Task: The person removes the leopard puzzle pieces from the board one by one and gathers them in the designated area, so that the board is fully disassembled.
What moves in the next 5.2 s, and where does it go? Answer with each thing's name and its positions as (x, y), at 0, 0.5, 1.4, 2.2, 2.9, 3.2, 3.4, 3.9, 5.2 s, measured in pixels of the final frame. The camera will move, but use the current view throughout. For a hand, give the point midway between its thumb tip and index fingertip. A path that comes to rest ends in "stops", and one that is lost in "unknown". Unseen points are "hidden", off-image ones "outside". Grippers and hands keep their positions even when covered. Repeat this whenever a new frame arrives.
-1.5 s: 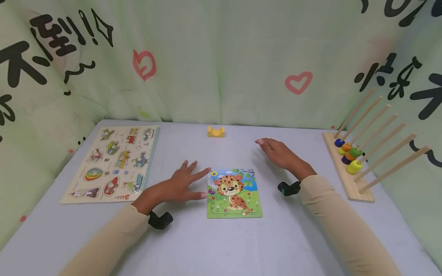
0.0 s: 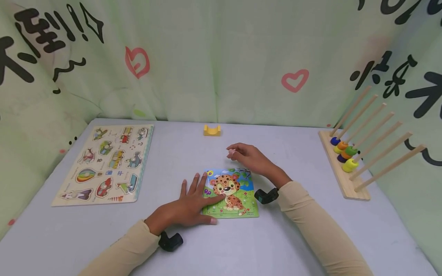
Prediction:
puzzle piece with yellow logo and leopard ear: (213, 178) (213, 178) (213, 178) (213, 178) (213, 176) (213, 176) (212, 176) (213, 175) (231, 165)
right hand: (234, 151) (225, 155) (214, 162) (214, 160) (216, 161) (216, 161) (215, 162) (216, 168) (234, 158)

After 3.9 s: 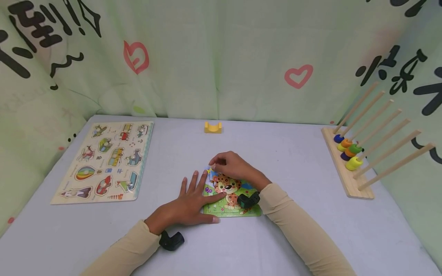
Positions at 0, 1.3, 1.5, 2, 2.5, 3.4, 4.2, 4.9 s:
puzzle piece with yellow logo and leopard ear: (214, 173) (232, 163) (237, 160) (254, 158) (258, 160) stops
right hand: (217, 166) (235, 156) (241, 153) (258, 150) (263, 154) (263, 155) (240, 155) (224, 164)

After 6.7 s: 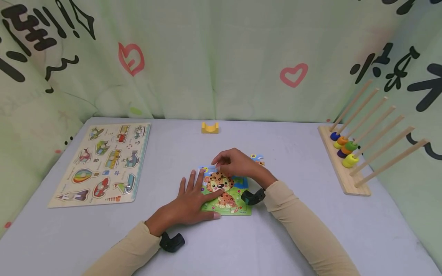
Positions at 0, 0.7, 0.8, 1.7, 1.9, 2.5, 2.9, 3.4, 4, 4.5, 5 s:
puzzle piece with leopard forehead: (220, 175) (220, 174) (219, 175) (232, 168) (237, 166) (267, 160) (275, 159) (275, 159) (275, 160) (275, 160) (279, 160)
right hand: (222, 166) (225, 169) (224, 169) (236, 161) (244, 158) (271, 154) (278, 152) (279, 154) (278, 156) (279, 156) (275, 148)

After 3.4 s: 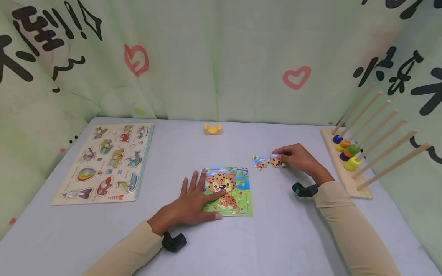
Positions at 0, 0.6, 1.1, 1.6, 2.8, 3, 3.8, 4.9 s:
right hand: (281, 156) (280, 158) (281, 158) (277, 149) (249, 158) (246, 158) (240, 161) (240, 163)

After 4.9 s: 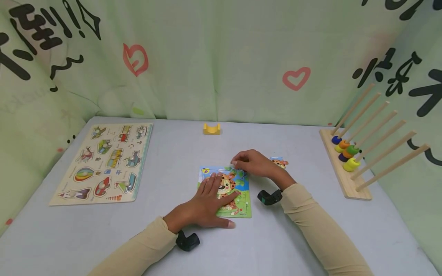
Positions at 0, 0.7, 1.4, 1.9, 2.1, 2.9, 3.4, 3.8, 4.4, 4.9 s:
puzzle piece with blue sky and leaves: (238, 176) (238, 177) (248, 172) (262, 170) (269, 169) (294, 166) stops
right hand: (239, 163) (240, 170) (250, 164) (264, 161) (271, 160) (296, 158) (300, 156) (297, 157) (299, 151) (292, 145)

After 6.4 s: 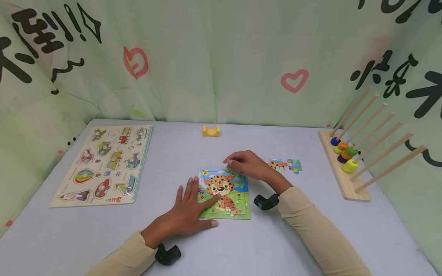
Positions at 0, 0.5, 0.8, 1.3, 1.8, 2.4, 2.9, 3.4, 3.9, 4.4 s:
puzzle piece with flowers and leopard cheek: (208, 192) (208, 192) (208, 192) (208, 192) (208, 191) (209, 189) (215, 185) (230, 178) (245, 179) (257, 183)
right hand: (232, 161) (219, 168) (212, 171) (211, 172) (209, 177) (210, 181) (215, 175) (228, 169) (243, 170) (256, 175)

